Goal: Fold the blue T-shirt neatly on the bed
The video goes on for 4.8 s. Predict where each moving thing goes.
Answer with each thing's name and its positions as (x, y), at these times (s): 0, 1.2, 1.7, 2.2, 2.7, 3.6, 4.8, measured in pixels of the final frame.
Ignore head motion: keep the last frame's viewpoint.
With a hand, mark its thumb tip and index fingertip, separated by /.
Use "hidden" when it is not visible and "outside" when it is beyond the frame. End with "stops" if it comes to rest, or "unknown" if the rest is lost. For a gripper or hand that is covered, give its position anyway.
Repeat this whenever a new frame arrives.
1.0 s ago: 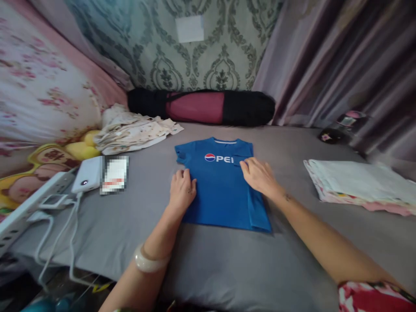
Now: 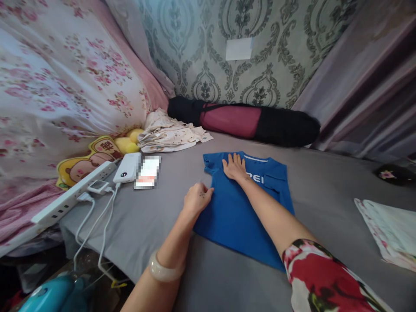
blue T-shirt: (242, 203) (245, 202) (255, 205) (259, 207) (258, 207) (255, 203) (256, 203)
left hand: (212, 189)/(208, 195) (215, 192)/(211, 196) (234, 197)/(228, 199) (226, 195)/(229, 196) (243, 217)/(238, 193) (249, 233)/(237, 193) (228, 196)/(233, 193)
right hand: (224, 160)/(230, 155) (220, 157)/(217, 158) (248, 163)/(245, 159) (257, 167)/(256, 162) (244, 160)/(245, 160) (222, 158)/(230, 153) (231, 169)/(233, 162)

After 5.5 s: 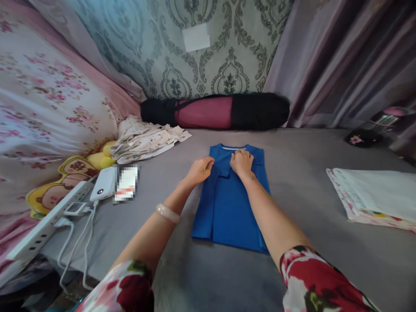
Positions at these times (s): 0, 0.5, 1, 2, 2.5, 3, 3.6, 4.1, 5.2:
left hand: (212, 163)/(216, 163) (215, 154)/(217, 149) unknown
right hand: (234, 154)/(234, 153) (233, 149)/(232, 149) (223, 159)/(217, 154) (208, 162)/(214, 152) (215, 157)/(217, 151) (239, 150)/(245, 146) (239, 153)/(244, 147) (240, 149)/(242, 147) (244, 192)/(251, 176)

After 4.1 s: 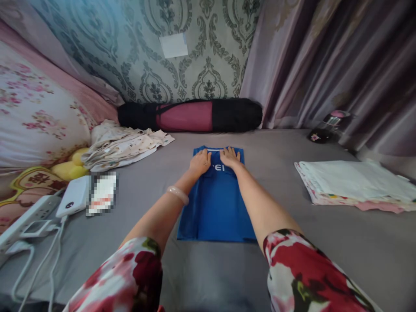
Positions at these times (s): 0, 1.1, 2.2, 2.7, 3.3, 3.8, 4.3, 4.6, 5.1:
blue T-shirt: (217, 192) (217, 192) (217, 192) (218, 191) (218, 183) stops
left hand: (210, 153)/(208, 153) (208, 195)/(200, 178) (199, 232)/(199, 232) (183, 231)/(193, 221) (187, 205)/(178, 216) (190, 199)/(186, 202) (199, 211)/(201, 194) (213, 206)/(214, 187) (214, 197)/(214, 182)
right hand: (222, 150)/(224, 148) (227, 189)/(232, 174) (231, 248)/(227, 228) (255, 234)/(240, 219) (251, 209)/(248, 204) (251, 205)/(250, 200) (241, 212)/(237, 195) (221, 213)/(214, 194) (219, 197)/(215, 181)

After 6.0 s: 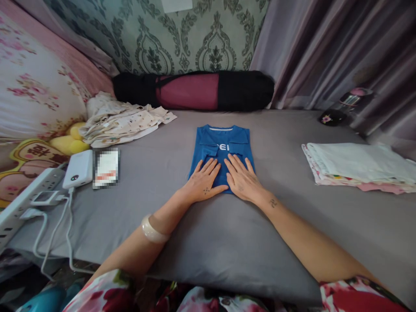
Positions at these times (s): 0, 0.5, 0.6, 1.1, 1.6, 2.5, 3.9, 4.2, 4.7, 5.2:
blue T-shirt: (223, 159) (223, 159) (223, 159) (223, 159) (223, 159) (223, 159) (223, 159) (224, 176) (225, 168) (224, 158)
left hand: (228, 188)/(222, 165) (218, 176)/(211, 158) (218, 176)/(211, 158) (208, 167)/(201, 154) (209, 168)/(203, 155) (216, 195)/(219, 187) (183, 192)/(204, 186) (180, 214)/(203, 208) (193, 173)/(187, 182) (197, 145)/(198, 145)
right hand: (229, 174)/(224, 160) (233, 170)/(231, 156) (233, 170)/(231, 156) (239, 164)/(241, 152) (238, 166)/(240, 153) (230, 199)/(220, 186) (268, 198)/(241, 183) (279, 219)/(247, 203) (258, 176)/(253, 174) (251, 145)/(251, 147)

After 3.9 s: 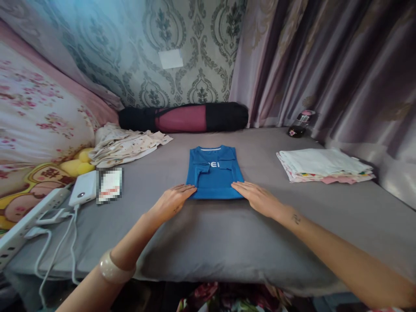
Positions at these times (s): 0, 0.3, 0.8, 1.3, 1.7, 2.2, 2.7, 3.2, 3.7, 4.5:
blue T-shirt: (215, 172) (216, 184) (216, 177) (215, 169) stops
left hand: (181, 198)/(198, 191) (179, 214)/(199, 207) (189, 180)/(184, 187) (191, 158)/(192, 159) (193, 157)/(191, 159) (192, 158)/(189, 161) (206, 160)/(203, 155) (211, 166)/(209, 158) (212, 163)/(207, 156) (210, 161)/(203, 154)
right hand: (253, 196)/(229, 185) (263, 212)/(235, 201) (242, 178)/(239, 178) (235, 155)/(236, 158) (233, 153)/(234, 155) (235, 154)/(237, 156) (221, 157)/(220, 153) (214, 167)/(211, 158) (214, 164)/(213, 156) (217, 160)/(219, 152)

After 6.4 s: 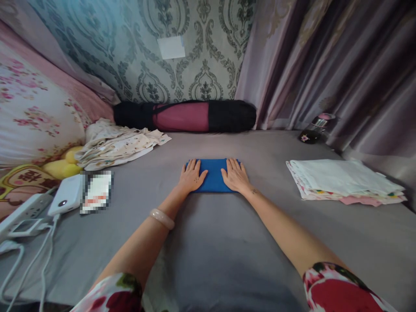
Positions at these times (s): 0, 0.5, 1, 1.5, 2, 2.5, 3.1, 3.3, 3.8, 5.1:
left hand: (206, 170)/(200, 161) (212, 173)/(207, 165) (214, 176)/(208, 167) (185, 170)/(183, 166) (177, 172)/(180, 167) (176, 174)/(179, 166) (174, 173)/(178, 166) (174, 173)/(178, 165) (180, 172)/(183, 165) (197, 184)/(197, 172)
right hand: (223, 169)/(228, 160) (219, 171)/(221, 161) (218, 175)/(220, 164) (205, 169)/(210, 161) (197, 168)/(201, 160) (191, 169)/(196, 160) (182, 170)/(186, 161) (181, 172)/(185, 162) (186, 174)/(189, 164) unknown

